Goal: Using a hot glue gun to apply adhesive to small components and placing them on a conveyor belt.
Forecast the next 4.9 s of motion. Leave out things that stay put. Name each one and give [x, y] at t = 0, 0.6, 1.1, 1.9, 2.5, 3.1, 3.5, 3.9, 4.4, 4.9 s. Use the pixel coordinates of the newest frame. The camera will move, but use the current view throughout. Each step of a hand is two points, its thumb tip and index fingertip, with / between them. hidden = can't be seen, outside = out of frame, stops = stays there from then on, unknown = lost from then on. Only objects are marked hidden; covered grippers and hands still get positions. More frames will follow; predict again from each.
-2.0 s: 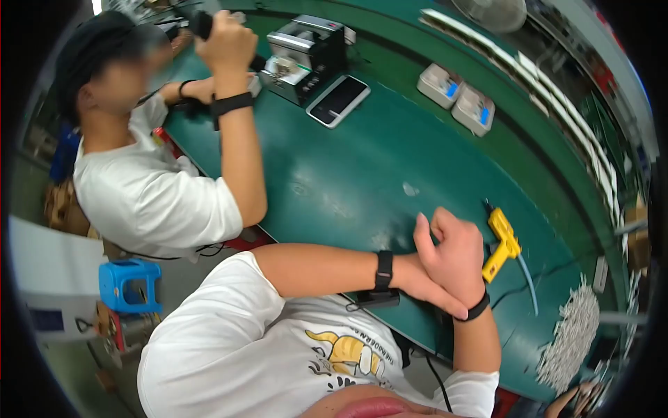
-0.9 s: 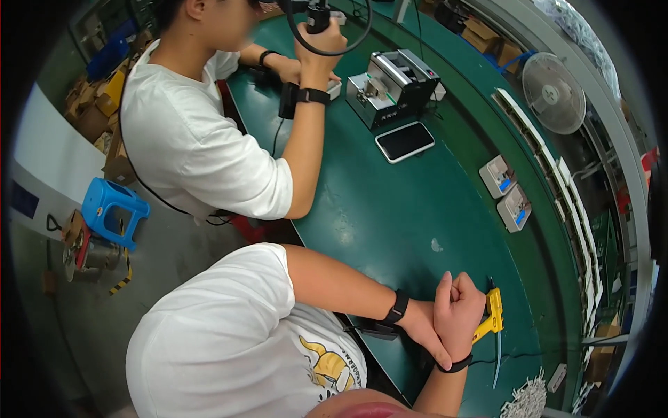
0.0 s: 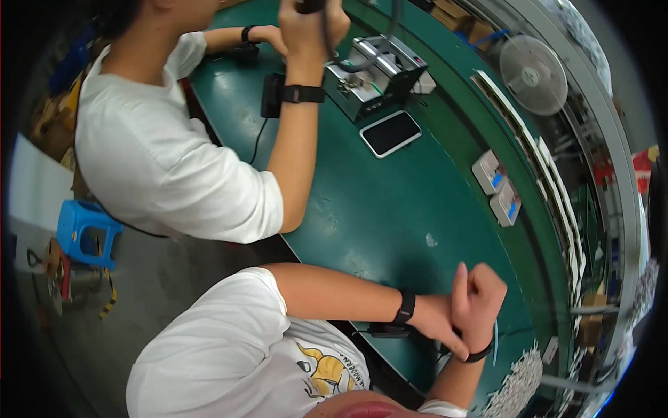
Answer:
yellow hot glue gun: [489, 293] [489, 293] [489, 293] [489, 293] [484, 294] [478, 297] [489, 287] [502, 295] [488, 312] [440, 302]
white housing with blue battery: [488, 172] [488, 172] [499, 178] [413, 224] [408, 223] [411, 230] [414, 289] [407, 286] [410, 293] [410, 293]
white housing with blue battery: [505, 203] [504, 199] [504, 209] [437, 189] stops
left hand: [461, 355]/[469, 331] [464, 314]/[464, 306] [455, 327]/[444, 322] [441, 330]/[435, 323] [443, 335]/[441, 330] [382, 247]/[412, 191] [381, 295]/[418, 262] [403, 268]/[398, 257] [403, 259]/[396, 257] [399, 258]/[392, 255]
right hand: [463, 263]/[474, 286] [496, 202]/[500, 206] [502, 194]/[507, 206] [436, 218]/[440, 210] [479, 306]/[474, 326] [466, 309]/[468, 328] [476, 309]/[475, 315] [477, 309]/[478, 303] [469, 326]/[470, 306] [430, 313]/[429, 308]

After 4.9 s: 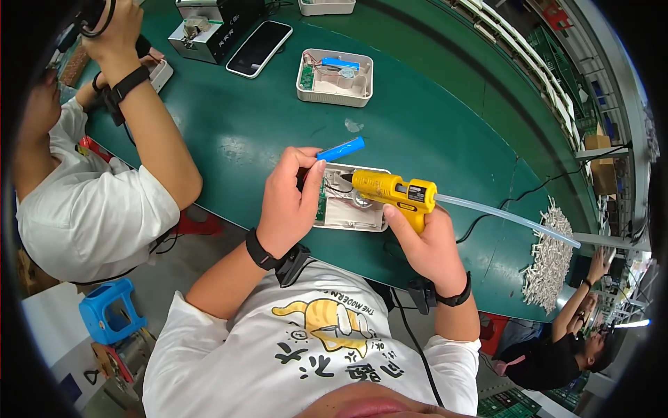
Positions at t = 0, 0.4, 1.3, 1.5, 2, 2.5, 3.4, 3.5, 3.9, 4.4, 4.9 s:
yellow hot glue gun: [399, 193] [393, 190] [430, 205] [433, 209] [435, 203] [429, 194] [438, 206] [421, 206] [406, 206] [474, 183] [504, 185]
white housing with blue battery: [353, 199] [353, 199] [356, 203] [356, 203] [359, 203] [357, 202] [355, 203] [355, 204] [353, 203] [355, 203] [450, 122]
left hand: [321, 165]/[312, 166] [326, 167]/[317, 169] [342, 186]/[349, 173] [342, 187]/[348, 174] [347, 189]/[346, 180] [338, 178]/[347, 169] [338, 182]/[350, 174] [333, 186]/[350, 174] [320, 196]/[351, 170] [317, 192]/[333, 173] [415, 120]/[423, 104]
right hand: [388, 211]/[389, 206] [383, 210]/[383, 203] [417, 221]/[415, 223] [420, 225]/[417, 229] [425, 218]/[417, 221] [420, 209]/[415, 219] [420, 223]/[418, 226] [412, 221]/[407, 223] [392, 224]/[392, 224] [463, 195]/[449, 192] [507, 193]/[494, 184]

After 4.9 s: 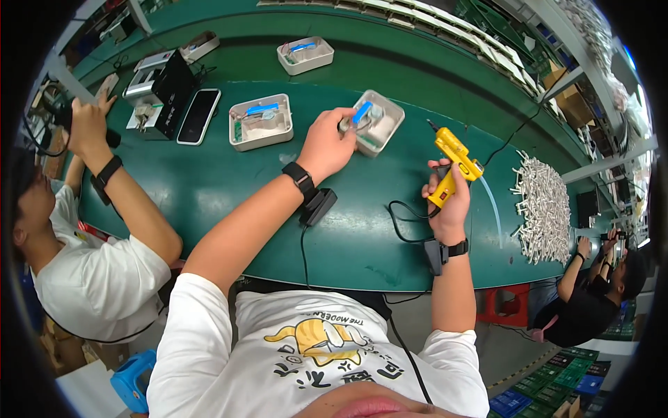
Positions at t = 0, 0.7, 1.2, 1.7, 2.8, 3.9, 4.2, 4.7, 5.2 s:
yellow hot glue gun: [457, 159] [452, 156] [459, 160] [453, 157] [366, 226] [367, 215] [365, 215] [337, 213] [333, 218]
white housing with blue battery: [372, 122] [425, 89] stops
white housing with blue battery: [305, 54] [317, 54] [365, 126] [313, 239] [304, 241] [294, 237] [291, 234] stops
left hand: [347, 133]/[351, 115] [304, 74]/[303, 60] [341, 151]/[335, 139] [291, 215]/[283, 213] [263, 207]/[261, 209] [275, 223]/[277, 213] [267, 216]/[264, 206] [270, 208]/[265, 196] [270, 208]/[264, 194]
right hand: [460, 165]/[444, 162] [453, 163]/[436, 160] [456, 166]/[442, 163] [452, 164]/[438, 161] [356, 254]/[354, 242] [356, 243]/[354, 230] [357, 241]/[355, 230] [328, 233]/[333, 227] [323, 244]/[333, 239]

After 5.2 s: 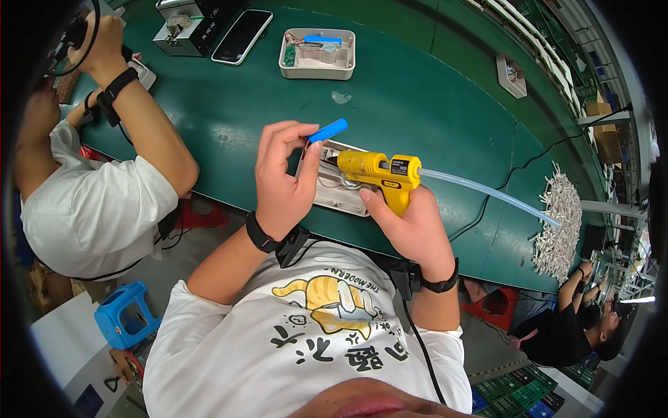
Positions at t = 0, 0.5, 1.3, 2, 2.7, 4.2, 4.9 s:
yellow hot glue gun: [382, 171] [424, 191] [431, 190] [428, 195] [395, 188] [489, 225] [489, 223]
white housing with blue battery: [317, 53] [317, 53] [317, 53] [317, 53] [317, 53] [317, 53] [367, 128]
white housing with blue battery: [337, 180] [337, 180] [347, 178] [344, 181] [344, 185] [524, 84] [524, 84]
left hand: [315, 145]/[313, 128] [328, 159]/[332, 144] [332, 164]/[343, 153] [331, 159]/[338, 151] [316, 170]/[342, 150] [407, 55]/[410, 23] [351, 159]/[383, 104]
right hand: [366, 197]/[374, 194] [403, 209]/[411, 212] [408, 209]/[411, 211] [413, 209]/[412, 208] [384, 206]/[385, 195] [479, 229]/[472, 216] [481, 228]/[474, 216]

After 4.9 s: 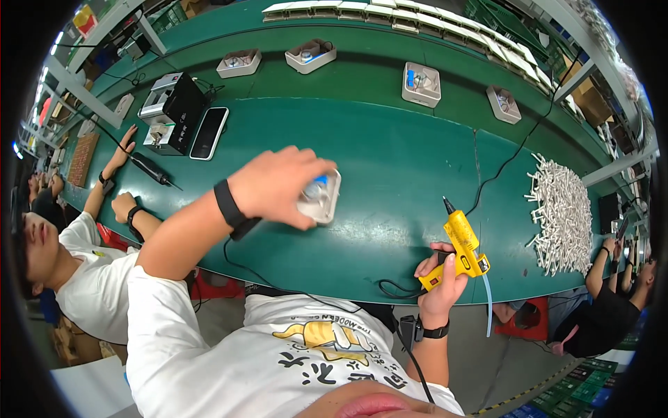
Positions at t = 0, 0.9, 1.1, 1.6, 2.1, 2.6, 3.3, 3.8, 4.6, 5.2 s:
yellow hot glue gun: [462, 247] [461, 245] [462, 244] [462, 245] [462, 244] [468, 242] [463, 245] [420, 279] [352, 267] [395, 268]
white housing with blue battery: [309, 194] [309, 205] [309, 205] [309, 205] [309, 205] [309, 205] [321, 268] [319, 272] stops
white housing with blue battery: [311, 55] [313, 67] [267, 87] [274, 110] stops
white housing with blue battery: [239, 63] [239, 63] [239, 63] [255, 61] [257, 49] [261, 151] [259, 157] stops
left hand: [306, 224]/[326, 168] [308, 83]/[306, 75] [313, 96]/[300, 92] [251, 74]/[245, 66] [246, 73]/[243, 64] [252, 176]/[245, 164] [311, 281]/[311, 246] [308, 261]/[301, 258] [296, 248]/[291, 248] [306, 255]/[298, 254]
right hand: [453, 254]/[445, 244] [451, 254]/[443, 245] [451, 252]/[443, 243] [450, 255]/[443, 246] [453, 254]/[444, 245] [458, 248]/[448, 240] [452, 254]/[444, 240] [406, 294]/[401, 278] [346, 282]/[347, 274] [382, 283]/[386, 277]

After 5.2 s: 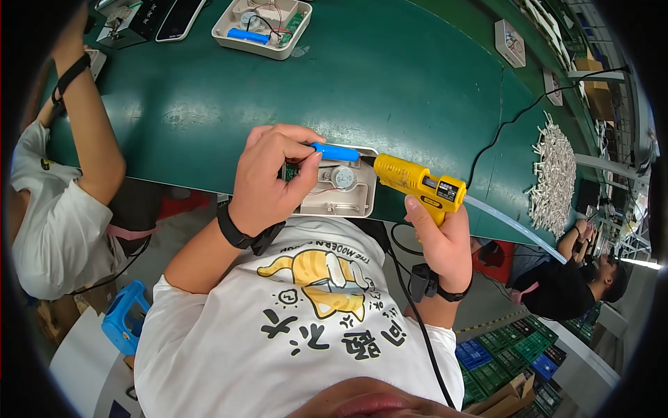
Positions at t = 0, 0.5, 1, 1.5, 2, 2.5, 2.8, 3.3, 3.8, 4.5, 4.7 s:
yellow hot glue gun: [422, 185] [431, 192] [430, 195] [426, 197] [419, 205] [388, 202] [388, 200] [443, 190] [480, 185] stops
white housing with blue battery: [335, 182] [338, 185] [338, 188] [333, 187] [335, 190] [333, 188] [332, 188] [333, 188] outside stops
white housing with blue battery: [262, 24] [262, 24] [262, 24] [262, 24] [262, 24] [262, 24] [262, 24] [262, 24] [262, 24] [265, 64] [263, 85]
left hand: [315, 157]/[307, 155] [322, 161]/[313, 163] [322, 166]/[314, 167] [323, 158]/[326, 151] [314, 166]/[324, 156] [300, 178]/[328, 151] [299, 181]/[329, 150] [284, 175]/[314, 151] [357, 57]/[368, 22] [265, 95]/[258, 53] [271, 95]/[249, 58]
right hand: [408, 201]/[406, 193] [417, 209]/[413, 198] [420, 210]/[415, 195] [412, 213]/[412, 201] [404, 224]/[405, 212] [376, 224]/[379, 200] [374, 220]/[377, 216] [429, 205]/[424, 188] [470, 193]/[462, 183] stops

